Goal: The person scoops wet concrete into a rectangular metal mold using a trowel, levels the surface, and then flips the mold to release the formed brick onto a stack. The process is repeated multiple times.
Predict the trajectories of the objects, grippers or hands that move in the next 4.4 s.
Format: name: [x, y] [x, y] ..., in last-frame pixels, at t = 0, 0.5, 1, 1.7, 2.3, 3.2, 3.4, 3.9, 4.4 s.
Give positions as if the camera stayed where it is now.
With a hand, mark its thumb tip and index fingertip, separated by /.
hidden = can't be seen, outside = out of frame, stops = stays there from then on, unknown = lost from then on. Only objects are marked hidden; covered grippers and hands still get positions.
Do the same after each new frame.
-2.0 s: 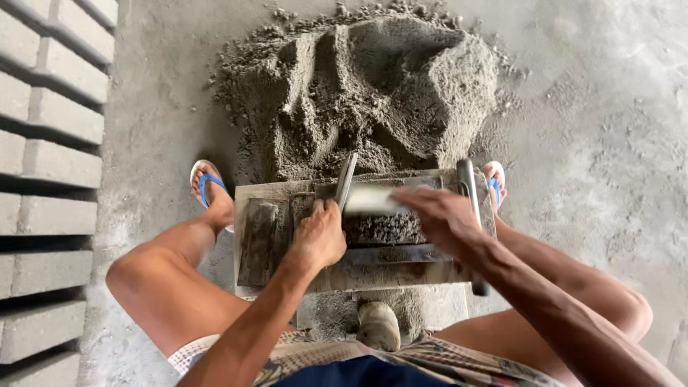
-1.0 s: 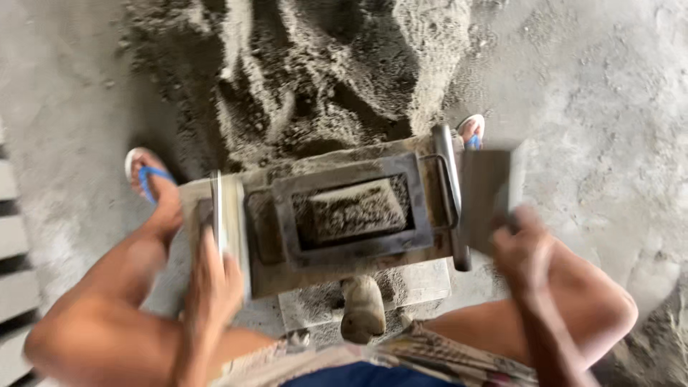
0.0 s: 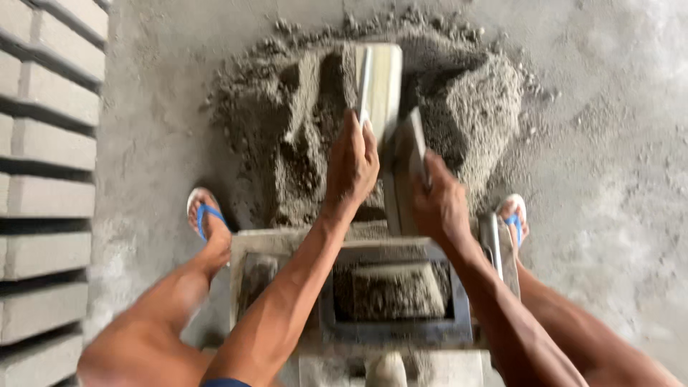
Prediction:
pale metal scraper: [377, 88] [334, 76] [370, 94] [366, 128] [347, 170] [311, 146] [326, 168] [360, 201] [301, 83]
dark cement-stained scraper: [406, 172] [408, 189] [397, 199] [382, 222] [381, 227] [366, 177] [409, 132] [401, 89] [357, 200]
left hand: [363, 133]/[366, 124] [324, 124]/[325, 111] [351, 152]/[354, 141] [346, 175]/[345, 168] [335, 202]/[339, 187] [303, 179]/[306, 174] [317, 191]/[315, 181] [344, 214]/[345, 211] [281, 127]/[278, 106]
right hand: [415, 179]/[416, 156] [426, 204]/[434, 171] [412, 222]/[421, 188] [402, 243]/[404, 212] [405, 246]/[410, 214] [384, 211]/[402, 172] [411, 188]/[447, 150] [414, 161]/[444, 119] [377, 227]/[389, 192]

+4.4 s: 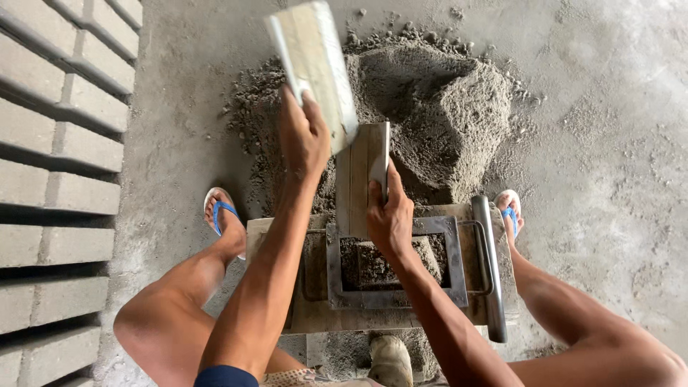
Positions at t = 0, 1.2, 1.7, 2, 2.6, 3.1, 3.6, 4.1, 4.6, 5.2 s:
pale metal scraper: [315, 73] [363, 178] [370, 180] stops
dark cement-stained scraper: [362, 180] [411, 175] [428, 170] stops
wooden press block with handle: hidden hidden outside outside [116, 367] [383, 262] [422, 251] [413, 279] [392, 267] [397, 261]
steel pipe: [489, 269] [489, 269] [489, 269] [489, 269] [489, 269] [489, 269] [511, 256] [522, 301] [474, 302] [426, 324]
left hand: [301, 101]/[298, 86] [356, 157]/[349, 165] [155, 305]/[155, 288] [201, 368]/[186, 353] [139, 355]/[127, 336] [415, 280]/[388, 250] [459, 274]/[434, 243] [441, 296]/[420, 246] [360, 302]/[359, 240] [372, 303]/[362, 241]
right hand: [379, 187]/[389, 158] [408, 146]/[417, 151] [171, 282]/[168, 273] outside/[137, 386] [142, 330]/[124, 292] [487, 245]/[499, 239] [505, 244]/[506, 245] [512, 270]/[500, 269] [464, 293]/[467, 282] [424, 295]/[427, 298]

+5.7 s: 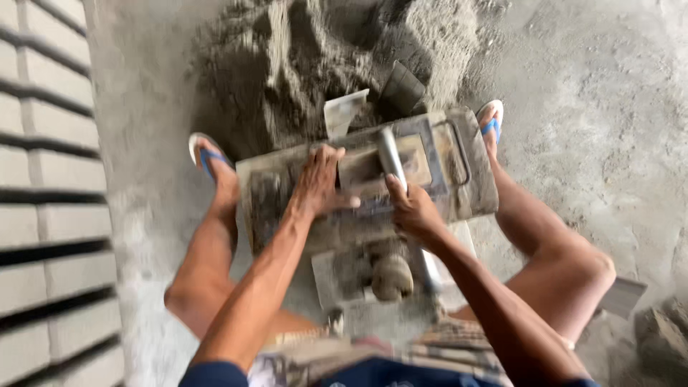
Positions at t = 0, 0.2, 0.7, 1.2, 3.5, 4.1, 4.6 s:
wooden press block with handle: [376, 168] [375, 171] [390, 162] [381, 166] hidden hidden hidden
steel pipe: [409, 204] [421, 153] [466, 180] [446, 157] hidden [450, 175] [450, 175]
wide gray metal scraper: [622, 297] [622, 297] [622, 297] [622, 297] hidden [616, 342] [569, 307]
left hand: [356, 211]/[342, 160] [357, 211]/[342, 159] [401, 194]/[383, 150] [400, 189]/[390, 154] [595, 177]/[607, 167] [645, 279]/[626, 282] [660, 276]/[638, 271]
right hand: [393, 180]/[391, 208] [414, 163]/[410, 169] [475, 188]/[460, 181] [442, 166]/[441, 152] [642, 193]/[650, 182] [615, 347]/[609, 347] [571, 307]/[565, 316]

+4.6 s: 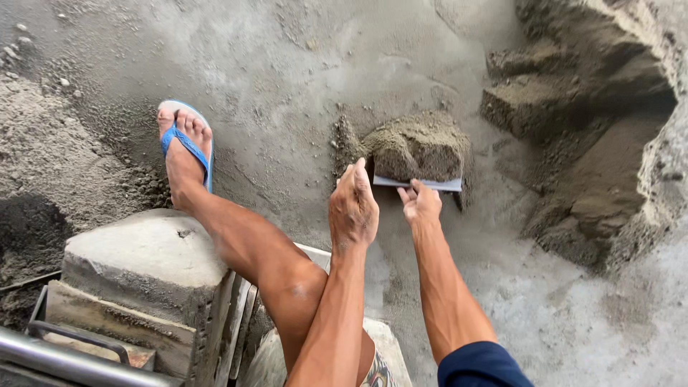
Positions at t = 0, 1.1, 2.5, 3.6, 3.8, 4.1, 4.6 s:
wide gray metal scraper: [418, 178] outside outside [80, 384] outside [121, 340] [91, 315]
left hand: [360, 172]/[363, 162] outside outside outside outside outside outside
right hand: [415, 183]/[426, 186] outside outside outside outside outside/[86, 379] outside/[17, 369]

